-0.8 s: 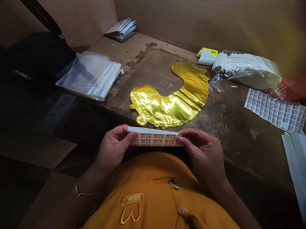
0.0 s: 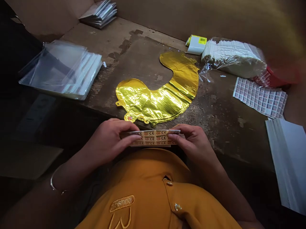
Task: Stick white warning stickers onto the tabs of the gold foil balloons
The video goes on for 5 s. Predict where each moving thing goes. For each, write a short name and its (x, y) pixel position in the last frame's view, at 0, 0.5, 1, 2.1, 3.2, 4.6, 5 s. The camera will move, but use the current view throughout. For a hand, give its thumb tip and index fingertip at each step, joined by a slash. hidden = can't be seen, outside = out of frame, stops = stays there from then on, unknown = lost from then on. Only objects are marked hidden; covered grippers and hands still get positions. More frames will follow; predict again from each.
white CE warning sticker sheet: (153, 138) (142, 137) (144, 136) (126, 138) (126, 136) (97, 124) (96, 125)
left hand: (143, 137)/(141, 134) (128, 128)/(125, 132) (138, 131)/(142, 118) (136, 128)/(138, 132) (132, 125)/(133, 130) (126, 128)/(131, 128) (126, 127)/(131, 127)
right hand: (167, 134)/(167, 138) (165, 131)/(165, 134) (154, 130)/(153, 133) (144, 124)/(142, 123) (153, 110)/(151, 108) (137, 108)/(138, 111) (136, 109)/(137, 111)

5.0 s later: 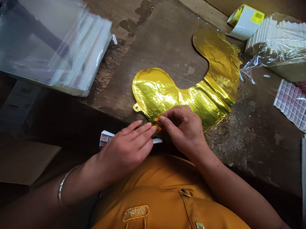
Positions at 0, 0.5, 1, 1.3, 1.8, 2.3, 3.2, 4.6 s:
white CE warning sticker sheet: (107, 138) (107, 138) (107, 138) (108, 138) (107, 141) (95, 142) (115, 126) (162, 159)
left hand: (149, 145)/(153, 140) (150, 144)/(154, 140) (150, 144)/(154, 140) (151, 145)/(155, 140) (152, 143)/(156, 140) (144, 141)/(147, 139) (159, 143)/(152, 142) (157, 155)/(152, 154)
right hand: (162, 116)/(163, 120) (162, 117)/(161, 121) (161, 118)/(162, 121) (160, 118)/(160, 120) (176, 114)/(173, 108) (163, 125)/(159, 125) (171, 127)/(168, 114) (176, 152)/(176, 156)

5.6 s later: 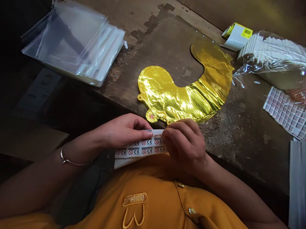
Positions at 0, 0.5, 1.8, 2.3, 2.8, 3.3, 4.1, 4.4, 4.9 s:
white CE warning sticker sheet: (141, 147) (154, 131) (155, 128) (151, 130) (155, 127) (157, 128) (160, 129) (166, 131) (156, 134)
curved gold foil balloon: (190, 101) (190, 101) (190, 101) (190, 101) (190, 94) (189, 97) (187, 100) (189, 100) (190, 100)
left hand: (154, 134)/(153, 138) (146, 129)/(147, 130) (148, 127)/(149, 129) (142, 128)/(144, 129) (146, 123)/(146, 124) (151, 125)/(150, 126) (152, 123)/(152, 126) (156, 126)/(155, 128) (151, 134)/(148, 126)
right hand: (165, 137)/(164, 136) (164, 106)/(164, 110) (156, 109)/(164, 108) (157, 124)/(151, 117) (164, 97)/(166, 110) (166, 116)/(162, 108) (211, 89)/(217, 85) (215, 93)/(209, 84) (173, 134)/(173, 139)

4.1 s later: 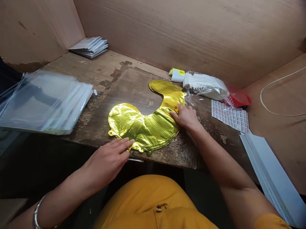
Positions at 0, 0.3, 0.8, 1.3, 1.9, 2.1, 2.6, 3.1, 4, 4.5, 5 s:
white CE warning sticker sheet: (135, 160) (138, 162) (128, 169) (131, 172) (125, 173) (124, 175) (123, 175) (127, 172) (132, 172) (130, 171) (128, 174)
left hand: (126, 156)/(127, 159) (127, 160)/(129, 162) (122, 170)/(120, 162) (127, 166)/(126, 167) (128, 166)/(129, 166) (128, 166)/(128, 166) (128, 164)/(129, 165) (130, 169)/(127, 168) (131, 167)/(128, 171) (132, 167)/(132, 170) (132, 168)/(129, 172)
right hand: (170, 112)/(175, 108) (166, 121)/(163, 113) (143, 164)/(145, 167) (145, 166)/(146, 170) (138, 163)/(133, 161) (138, 167)/(130, 163) (139, 169)/(129, 165) (137, 163)/(139, 166) (141, 161)/(140, 158) (139, 161)/(139, 163) (140, 164)/(137, 164)

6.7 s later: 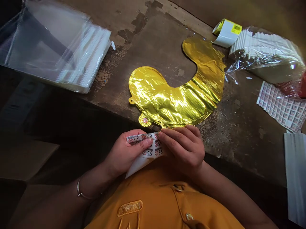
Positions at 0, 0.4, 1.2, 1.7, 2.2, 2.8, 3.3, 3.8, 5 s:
white CE warning sticker sheet: (146, 147) (147, 147) (141, 141) (138, 140) (139, 140) (139, 140) (138, 139) (139, 135) (148, 134)
curved gold foil balloon: (184, 102) (184, 102) (184, 102) (184, 102) (184, 102) (184, 102) (184, 102) (184, 96) (181, 104)
left hand: (155, 140)/(148, 143) (154, 140)/(148, 143) (138, 138)/(143, 140) (137, 134)/(145, 136) (138, 133)/(146, 134) (137, 132)/(147, 134) (135, 138)/(142, 138) (136, 133)/(139, 133) (144, 129)/(147, 132)
right hand: (163, 141)/(157, 136) (163, 144)/(157, 141) (162, 108)/(163, 111) (152, 110)/(154, 115) (152, 110)/(153, 114) (147, 112)/(155, 110) (151, 127)/(143, 119) (151, 114)/(155, 118) (222, 68)/(225, 65)

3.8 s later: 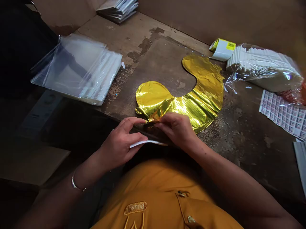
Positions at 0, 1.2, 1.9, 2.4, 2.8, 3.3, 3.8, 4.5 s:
white CE warning sticker sheet: (145, 142) (153, 141) (155, 142) (163, 149) (157, 150) (156, 148) (161, 151) (147, 142)
curved gold foil balloon: (185, 107) (183, 113) (183, 112) (185, 109) stops
left hand: (143, 141)/(146, 141) (150, 136)/(152, 140) (153, 137)/(155, 141) (161, 143)/(157, 143) (163, 143)/(158, 147) (162, 142)/(160, 145) (157, 143)/(156, 146) (143, 138)/(149, 139)
right hand: (156, 123)/(159, 126) (220, 81)/(223, 78) (205, 99)/(208, 93) (175, 143)/(174, 148) (163, 142)/(162, 138) (165, 141)/(162, 140) (179, 129)/(179, 130) (157, 118)/(157, 121)

